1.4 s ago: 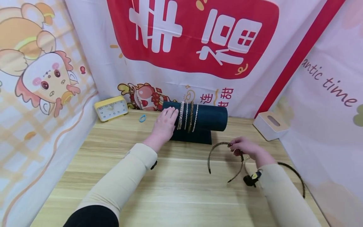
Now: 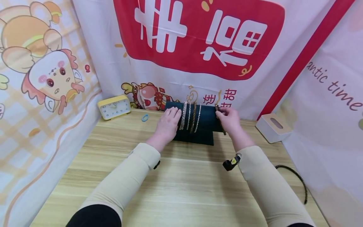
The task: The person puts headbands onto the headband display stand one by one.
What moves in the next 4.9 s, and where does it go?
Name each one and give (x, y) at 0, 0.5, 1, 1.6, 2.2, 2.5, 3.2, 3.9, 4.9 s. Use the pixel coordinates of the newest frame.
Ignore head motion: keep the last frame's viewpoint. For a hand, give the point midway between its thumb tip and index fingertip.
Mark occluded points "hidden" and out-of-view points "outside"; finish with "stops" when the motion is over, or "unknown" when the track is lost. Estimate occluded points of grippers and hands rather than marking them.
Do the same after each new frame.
brown patterned headband: (220, 116) (208, 118) (204, 116) stops
thin pale metallic headband: (262, 161) (262, 161) (262, 161) (262, 161) (262, 161) (256, 160) (251, 158) (257, 141) (238, 132)
right hand: (215, 110) (205, 113) (201, 113) (253, 128) (260, 162) (259, 163) (253, 157) (255, 143) (237, 126)

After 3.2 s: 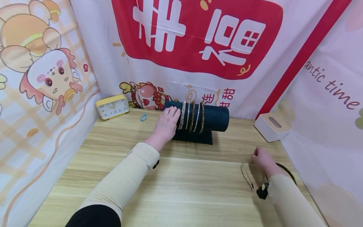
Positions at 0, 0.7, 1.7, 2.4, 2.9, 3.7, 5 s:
thin pale metallic headband: (250, 156) (256, 140) (240, 130) (232, 117) (227, 116) (228, 116) (215, 118)
right hand: (251, 156) (253, 142) (236, 125) (229, 111) (223, 110) (224, 109) (210, 117)

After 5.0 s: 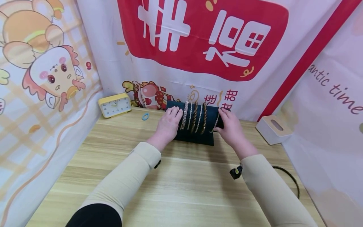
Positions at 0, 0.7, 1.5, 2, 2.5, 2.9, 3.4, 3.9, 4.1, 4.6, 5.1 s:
thin pale metallic headband: (217, 119) (209, 119) stops
dark brown braided headband: (286, 171) (286, 171) (286, 171) (277, 168) (270, 166) (261, 140) (247, 123) (237, 122) (234, 123) (225, 117) (218, 119)
right hand: (213, 118) (207, 117) (262, 116) unknown

